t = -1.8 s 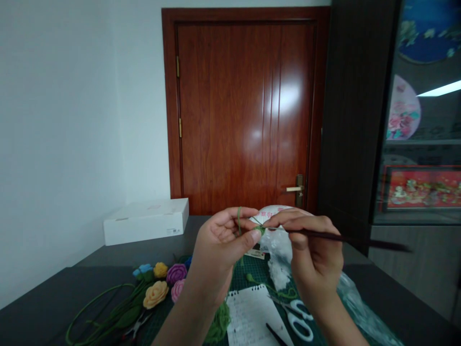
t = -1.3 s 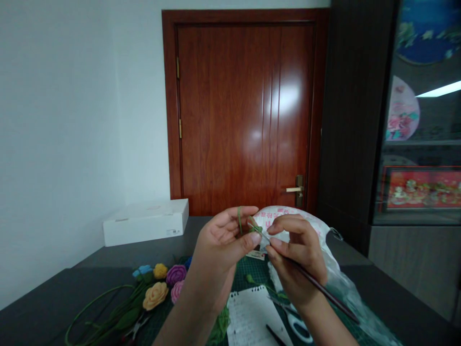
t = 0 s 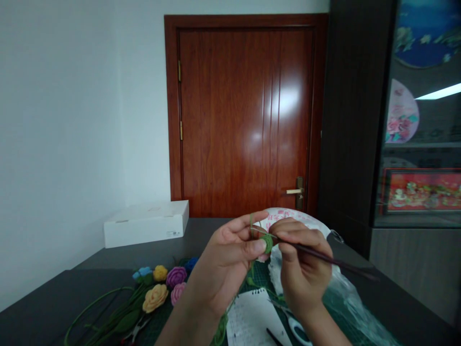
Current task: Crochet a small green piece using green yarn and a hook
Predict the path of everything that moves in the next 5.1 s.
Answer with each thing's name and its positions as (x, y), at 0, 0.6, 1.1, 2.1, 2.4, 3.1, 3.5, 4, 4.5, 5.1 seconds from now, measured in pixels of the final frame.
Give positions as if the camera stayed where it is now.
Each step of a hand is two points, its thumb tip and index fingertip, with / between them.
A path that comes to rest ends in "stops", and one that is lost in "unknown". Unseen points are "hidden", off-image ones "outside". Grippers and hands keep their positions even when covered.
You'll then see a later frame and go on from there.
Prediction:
crochet hook with dark handle: (311, 251) (297, 225) (309, 221) (278, 301) (302, 232) (306, 292) (299, 225) (295, 221) (306, 223) (310, 292)
small green crochet piece: (267, 243) (263, 238) (260, 237) (259, 230) (254, 235) (263, 241) (261, 247) (258, 239) (256, 240) (259, 242)
left hand: (273, 245)/(271, 216) (268, 244)/(263, 224) (267, 242)/(259, 224) (262, 236)/(255, 214) (259, 238)/(260, 223) (270, 249)/(244, 239) (263, 251)/(240, 247) (269, 247)/(253, 239) (263, 245)/(252, 238) (269, 246)/(256, 241)
right hand: (284, 242)/(284, 244) (279, 225)/(275, 227) (296, 222)/(291, 225) (262, 244)/(257, 250) (283, 228)/(278, 234) (268, 243)/(266, 249) (297, 219)/(291, 234) (282, 223)/(276, 227) (289, 225)/(285, 229) (265, 251)/(261, 257)

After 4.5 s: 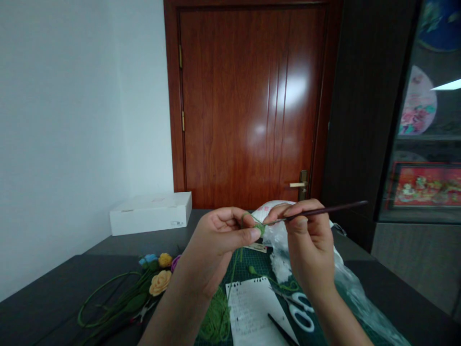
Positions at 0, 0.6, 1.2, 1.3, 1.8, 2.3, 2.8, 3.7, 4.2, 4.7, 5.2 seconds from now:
crochet hook with dark handle: (313, 212) (316, 281) (280, 275) (303, 261) (282, 212) (316, 232) (293, 211) (291, 207) (300, 208) (302, 207) (298, 207)
small green crochet piece: (259, 229) (263, 230) (259, 220) (258, 218) (262, 231) (271, 240) (262, 229) (269, 221) (267, 222) stops
left hand: (267, 234)/(256, 227) (274, 234)/(260, 229) (262, 222)/(257, 204) (260, 221)/(259, 207) (268, 234)/(256, 227) (274, 247)/(252, 232) (267, 234)/(250, 235) (276, 231)/(241, 175) (271, 231)/(246, 186) (271, 223)/(250, 189) (271, 225)/(248, 192)
right hand: (295, 214)/(290, 218) (269, 240)/(265, 245) (266, 233)/(261, 237) (270, 231)/(265, 233) (277, 206)/(277, 223) (304, 230)/(299, 230) (278, 214)/(271, 222) (286, 204)/(279, 210) (294, 203)/(286, 211) stops

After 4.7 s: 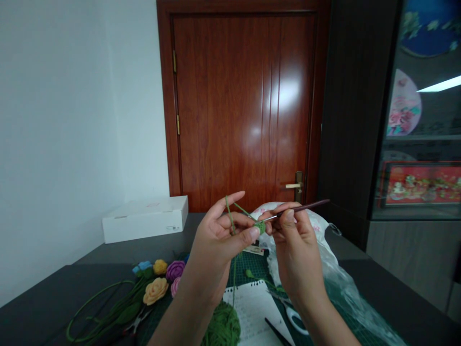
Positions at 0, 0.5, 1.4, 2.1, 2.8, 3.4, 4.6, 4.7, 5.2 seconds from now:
crochet hook with dark handle: (294, 210) (290, 211) (310, 220) (300, 287) (324, 264) (297, 292) (296, 277) (280, 288) (316, 245)
left hand: (264, 227)/(243, 194) (263, 230)/(241, 196) (261, 229)/(242, 198) (256, 231)/(241, 196) (257, 231)/(237, 197) (256, 230)/(237, 201) (270, 241)/(239, 196) (264, 233)/(237, 196) (252, 226)/(225, 181)
right hand: (286, 207)/(278, 214) (286, 208)/(279, 216) (291, 219)/(286, 222) (266, 240)/(264, 245) (277, 249)/(274, 241) (267, 247)/(264, 241) (267, 248)/(267, 255) (266, 246)/(262, 256) (277, 232)/(271, 236)

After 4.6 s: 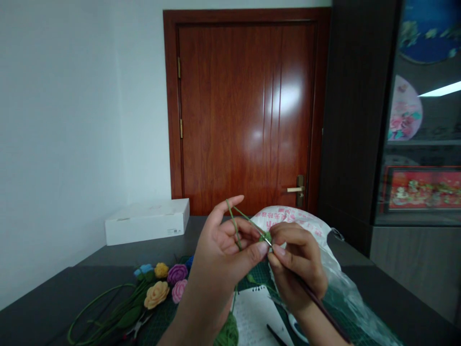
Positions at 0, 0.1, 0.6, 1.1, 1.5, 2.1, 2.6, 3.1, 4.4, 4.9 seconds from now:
crochet hook with dark handle: (300, 281) (284, 292) (319, 250) (274, 223) (274, 224) (280, 228) (283, 220) (275, 223) (272, 221) (271, 224)
small green crochet piece: (266, 237) (267, 236) (256, 231) (258, 237) (257, 238) (260, 250) (257, 232) (255, 230) (257, 234) (257, 236)
left hand: (273, 245)/(243, 200) (267, 237)/(241, 199) (255, 229)/(229, 185) (262, 240)/(248, 195) (264, 240)/(235, 185) (267, 252)/(255, 195) (266, 238)/(238, 189) (257, 229)/(241, 196) (262, 240)/(237, 194) (263, 237)/(230, 186)
right hand: (271, 252)/(270, 259) (270, 250)/(265, 260) (280, 236)/(274, 240) (270, 216)/(269, 232) (273, 218)/(265, 225) (282, 215)/(280, 232) (270, 216)/(268, 224) (258, 221)/(258, 226) (265, 219)/(259, 225) (263, 220)/(260, 230)

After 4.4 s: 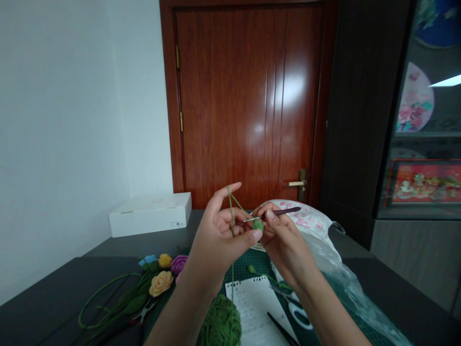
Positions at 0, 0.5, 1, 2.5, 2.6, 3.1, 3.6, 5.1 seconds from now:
crochet hook with dark handle: (274, 213) (272, 216) (289, 227) (275, 224) (271, 221) (279, 214) (270, 215) (234, 193)
small green crochet piece: (258, 226) (258, 228) (253, 227) (260, 247) (258, 242) (256, 232) (253, 228) (210, 212)
left hand: (263, 232)/(238, 187) (265, 229)/(231, 178) (265, 233)/(217, 170) (270, 253)/(243, 177) (268, 247)/(240, 177) (266, 244)/(241, 177) (263, 238)/(247, 184) (215, 208)/(194, 173)
right hand: (266, 211)/(260, 218) (264, 213)/(261, 222) (259, 226)/(264, 229) (274, 210)/(273, 229) (272, 210)/(269, 228) (270, 214)/(268, 220) (267, 212)/(265, 219) (233, 255)/(233, 246)

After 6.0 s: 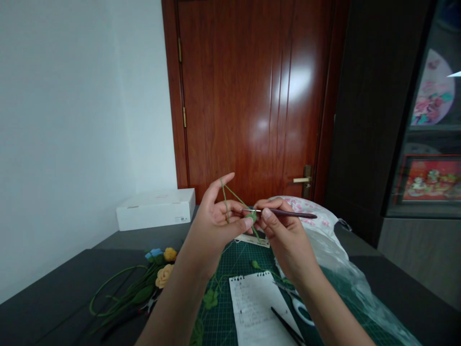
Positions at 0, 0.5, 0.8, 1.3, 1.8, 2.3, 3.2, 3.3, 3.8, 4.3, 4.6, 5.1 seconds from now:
crochet hook with dark handle: (279, 212) (283, 209) (296, 205) (319, 213) (326, 268) (320, 226) (318, 256) (307, 264) (311, 203) (298, 215) (324, 264) (304, 210)
small green crochet piece: (252, 217) (256, 226) (258, 226) (257, 228) (260, 222) (262, 212) (269, 223) (269, 222) (265, 224) (264, 222) (274, 228) (265, 236)
left hand: (259, 220)/(234, 177) (262, 227)/(229, 172) (262, 228)/(236, 177) (261, 231)/(238, 178) (261, 219)/(232, 175) (264, 210)/(231, 180) (273, 224)/(241, 180) (274, 222)/(243, 183) (270, 227)/(241, 174) (271, 222)/(242, 174) (280, 231)/(256, 186) (269, 238)/(263, 185)
right hand: (263, 211)/(263, 212) (277, 207)/(268, 212) (288, 205)/(279, 211) (292, 216)/(283, 220) (278, 238)/(270, 236) (292, 212)/(289, 224) (285, 235)/(287, 235) (275, 237)/(275, 240) (296, 204)/(287, 215) (279, 209)/(282, 220) (281, 230)/(278, 232) (303, 205)/(292, 216)

